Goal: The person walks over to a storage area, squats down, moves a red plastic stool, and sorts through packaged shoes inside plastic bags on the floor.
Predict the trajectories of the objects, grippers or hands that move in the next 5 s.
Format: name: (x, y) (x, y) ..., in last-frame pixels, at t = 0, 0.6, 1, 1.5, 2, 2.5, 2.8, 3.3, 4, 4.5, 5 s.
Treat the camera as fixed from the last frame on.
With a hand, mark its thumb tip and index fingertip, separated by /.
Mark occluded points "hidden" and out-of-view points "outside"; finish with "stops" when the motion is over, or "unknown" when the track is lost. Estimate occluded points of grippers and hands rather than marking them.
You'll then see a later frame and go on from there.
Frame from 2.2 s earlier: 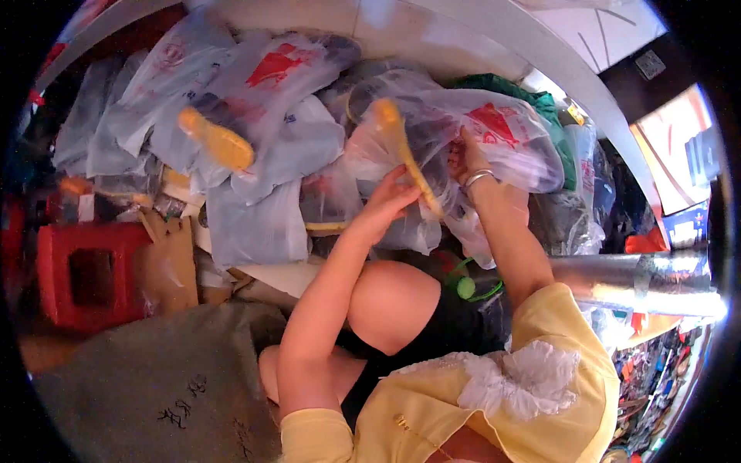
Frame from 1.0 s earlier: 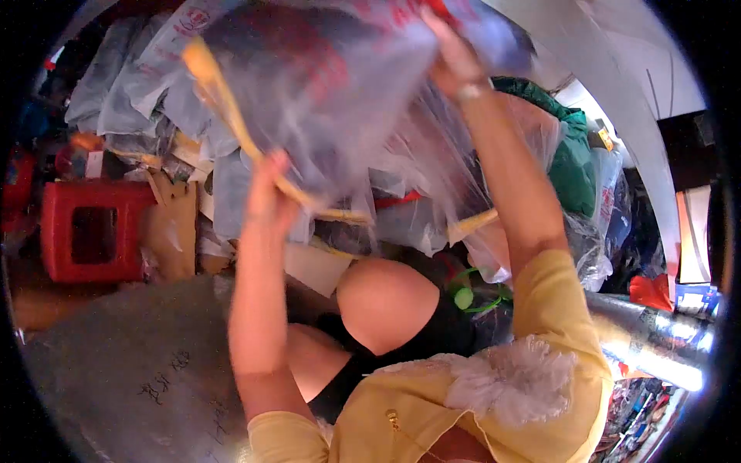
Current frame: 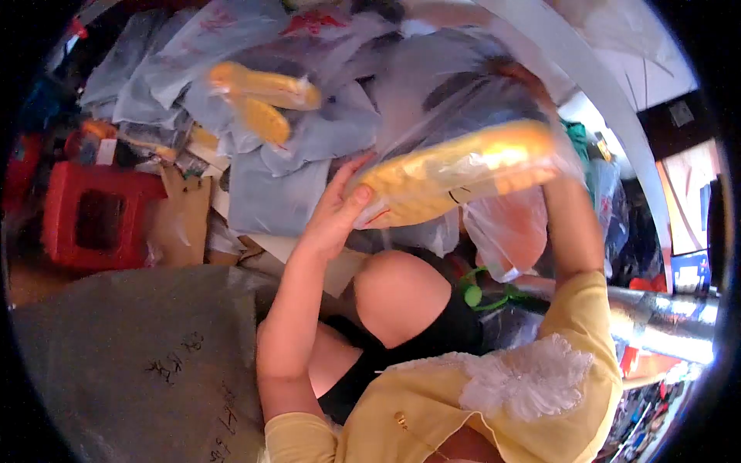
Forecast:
dark yellow-soled boots in clear bag: (457, 145) (236, 54) stops
pink boots in printed bag: (507, 229) (507, 229) (468, 169) (512, 137) (510, 142) (557, 202) (566, 199) stops
shoes in white bag with red print: hidden hidden (425, 133) (425, 133) (425, 133) (425, 133) (425, 133) (423, 119) (417, 126) (373, 113) (366, 120)
blue shoes in white bag: hidden (424, 218) (424, 218) (424, 218) (424, 218) (424, 218) (424, 218) (424, 218) (424, 218) (424, 218) (435, 172)
left hand: (365, 185)/(363, 160) (210, 146)/(198, 140) (333, 196)/(331, 188) (324, 200)/(323, 191) (319, 198)/(318, 192) (316, 197)/(315, 190) (319, 197)/(318, 190) (325, 193)/(326, 186) (347, 196)/(336, 179) (316, 187)/(301, 177) (314, 182)/(303, 181)
right hand: (492, 102)/(480, 101) (389, 78)/(390, 73) (451, 181)/(456, 151) (519, 114)/(524, 105) (533, 101)/(532, 98) (571, 171)/(582, 164) (425, 158)/(430, 167) (440, 73)/(436, 75) (410, 90)/(414, 92) (292, 182)/(293, 181) (431, 141)/(446, 133)

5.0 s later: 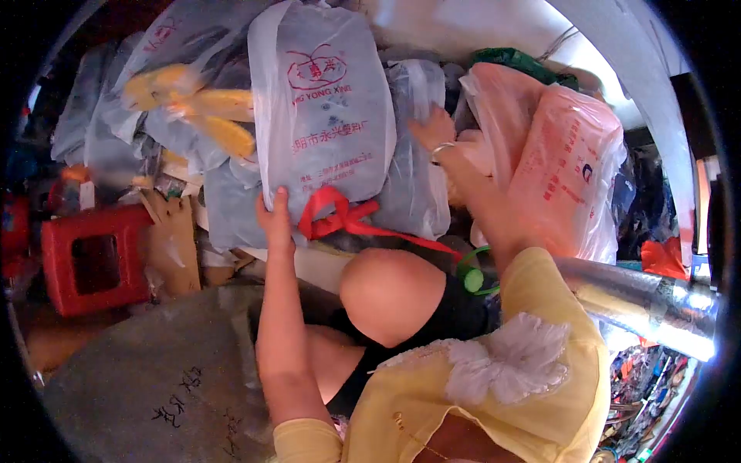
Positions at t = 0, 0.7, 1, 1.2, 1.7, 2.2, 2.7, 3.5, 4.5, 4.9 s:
shoes in white bag with red print: (324, 110) (314, 125) (301, 158) (301, 154) (337, 143) stops
blue shoes in white bag: (415, 150) (390, 127) (334, 141) (330, 148) (314, 148) stops
dark camouflage boots: hidden hidden (411, 181) (411, 181) (411, 181) (411, 181) (422, 164) (420, 164) (418, 141) (418, 141)
dark yellow-soled boots in clear bag: (331, 187) (331, 187) (331, 187) (331, 187) (331, 187) (331, 187) (331, 187) (331, 187) (342, 214) (328, 206)
red ribbon: (342, 218) (342, 218) (342, 218) (342, 218) (342, 218) (342, 218) (342, 218) (342, 218) (342, 218) (327, 221)
left hand: (281, 189)/(273, 187) (300, 193)/(289, 187) (298, 197)/(285, 184) (296, 194)/(285, 181) (286, 203)/(287, 201) (283, 203)/(283, 199) (274, 203)/(275, 197) (283, 202)/(282, 198) (309, 214)/(323, 215) (297, 204)/(309, 198)
right hand: (405, 117)/(421, 104) (401, 9)/(395, 18) (341, 66)/(340, 66) (376, 80)/(376, 81) (409, 211)/(407, 201) (453, 193)/(440, 185) (449, 107)/(437, 96) (443, 122)/(443, 116) (403, 186)/(395, 187) (363, 189)/(352, 192)

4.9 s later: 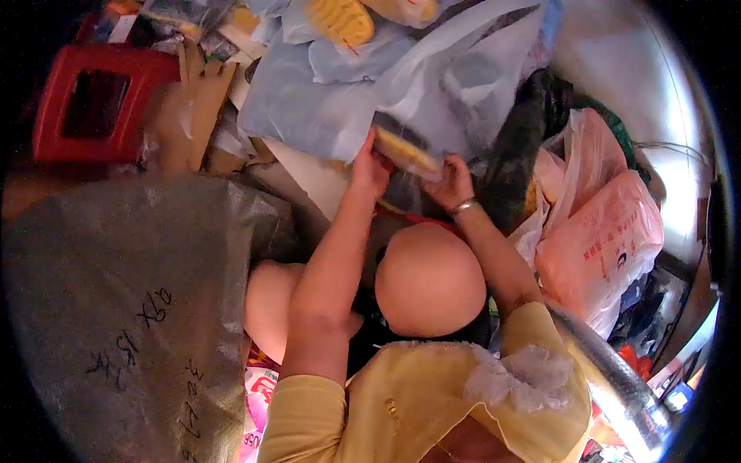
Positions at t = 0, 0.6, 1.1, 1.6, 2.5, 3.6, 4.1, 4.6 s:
bagged yellow-soled boots marked 25: (411, 197) (394, 162) (393, 169) (535, 147) (582, 92) (534, 114) stops
dark yellow-soled boots in clear bag: (405, 148) (379, 42) (365, 37) (327, 7) (348, 52) (358, 46) (353, 54) (353, 54)
red ribbon: (390, 177) (380, 157) (394, 151) (441, 179) (509, 226) stops
left hand: (370, 128)/(381, 128) (327, 55)/(357, 50) (313, 51)/(345, 47) (297, 56)/(334, 44) (299, 82)/(336, 70) (309, 61)/(345, 51) (301, 65)/(336, 55) (309, 64)/(342, 54)
right hand: (450, 153)/(432, 148) (401, 116)/(403, 102) (400, 135)/(396, 137) (541, 97)/(511, 78) (617, 110)/(617, 107) (447, 139)/(467, 113) (466, 136)/(468, 121) (434, 135)/(433, 110)

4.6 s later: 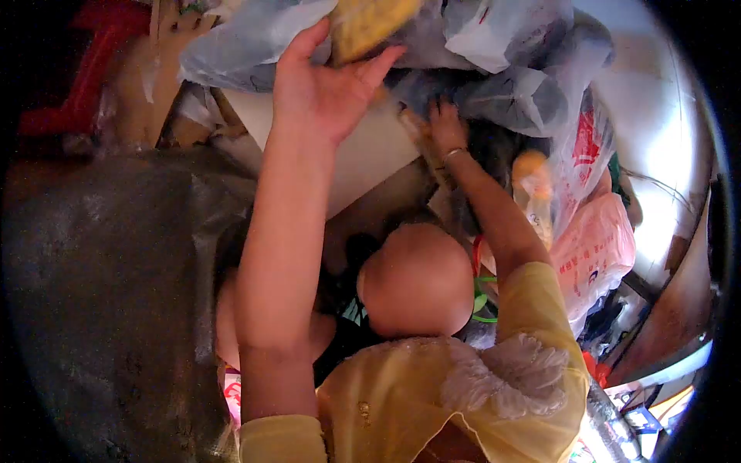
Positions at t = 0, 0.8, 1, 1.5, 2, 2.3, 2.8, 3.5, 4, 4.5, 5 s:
dark yellow-soled boots in clear bag: (382, 23) (387, 90) (394, 13) (377, 29) (410, 19) (414, 16) (422, 24) outside (335, 22) (329, 25) (326, 31)
dark boots in grey translucent bag: (426, 93) hidden hidden hidden (432, 90) (437, 84) (430, 92) (433, 71) (416, 86) (420, 91) (427, 93)
left hand: (325, 24)/(364, 20) (356, 88)/(357, 80) (364, 20)/(398, 17) (344, 5)/outside outside outside outside outside outside outside outside
right hand: (428, 125)/(433, 98) (403, 59)/(388, 53) (441, 31)/(420, 29) (405, 91)/(407, 72) (420, 81)/(422, 68) (429, 79)/(425, 74) (411, 86)/(413, 79) (465, 131)/(455, 110) (430, 139)/(422, 122) (446, 121)/(446, 104) (470, 139)/(474, 134)

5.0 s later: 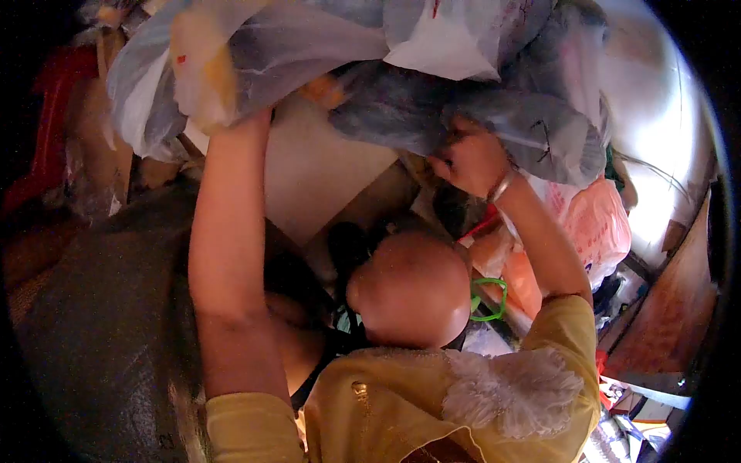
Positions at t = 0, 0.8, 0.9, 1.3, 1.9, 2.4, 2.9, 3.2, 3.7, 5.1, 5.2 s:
dark camouflage boots: (457, 208) (457, 208) (457, 208) (516, 188) (484, 174) (484, 174) (510, 155) (529, 152) stops
dark yellow-soled boots in clear bag: (261, 64) (299, 139) stops
dark boots in grey translucent bag: (391, 110) (411, 140) (411, 140) (411, 140) (411, 140) (411, 140) (411, 140) (411, 140) (410, 136) (440, 94) (445, 92)
yellow-soled shoes in grey bag: hidden hidden hidden (457, 212) (459, 200) (480, 197) (468, 190) (441, 197) hidden (482, 162) (482, 160)
left hand: (198, 35)/(226, 5) (384, 134)/(375, 121) (401, 155)/(393, 135) (488, 191)/(497, 159) (436, 188)/(443, 172) (470, 189)/(482, 151) (460, 168)/(480, 143) (408, 163)/(411, 166) (374, 125)/(387, 119) (387, 94)/(390, 102) (382, 91)/(395, 99)
right hand: (445, 155)/(450, 148) (481, 211)/(481, 198) (433, 238)/(427, 224) (455, 193)/(462, 180) (451, 193)/(467, 169) (499, 171)/(508, 164) (483, 175)/(493, 159) (442, 203)/(448, 184) (419, 152)/(414, 145) (497, 122)/(493, 114) (494, 121)/(490, 115)

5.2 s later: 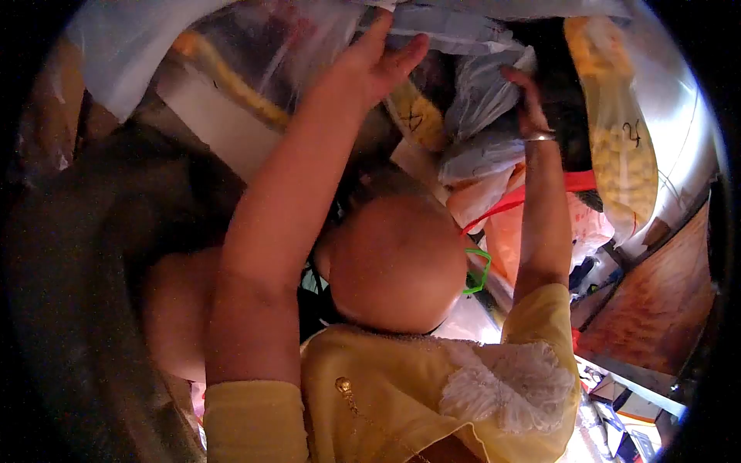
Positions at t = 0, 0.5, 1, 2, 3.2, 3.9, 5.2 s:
dark boots in grey translucent bag: (452, 29) (438, 41) hidden hidden hidden hidden hidden
yellow-soled shoes in grey bag: (484, 110) (478, 133) (467, 187) hidden hidden hidden hidden
large clear sack with blue packages: hidden hidden (436, 320) (439, 332) (449, 319) (439, 305) (439, 305)
crumpled clear bag of dark goods: hidden hidden hidden (525, 320) (525, 320) (539, 303) (529, 288)
left hand: (379, 14)/(391, 29) (355, 29)/(367, 33) (238, 302)/(251, 280) outside (357, 461)/outside (355, 461)/(337, 461) (344, 460)/(324, 460)
right hand: (505, 71)/(498, 65) (480, 79)/(478, 74) (391, 280)/(392, 253) (455, 367)/(456, 360) (501, 357)/(503, 355) (514, 288)/(536, 284) (534, 279)/(518, 278)

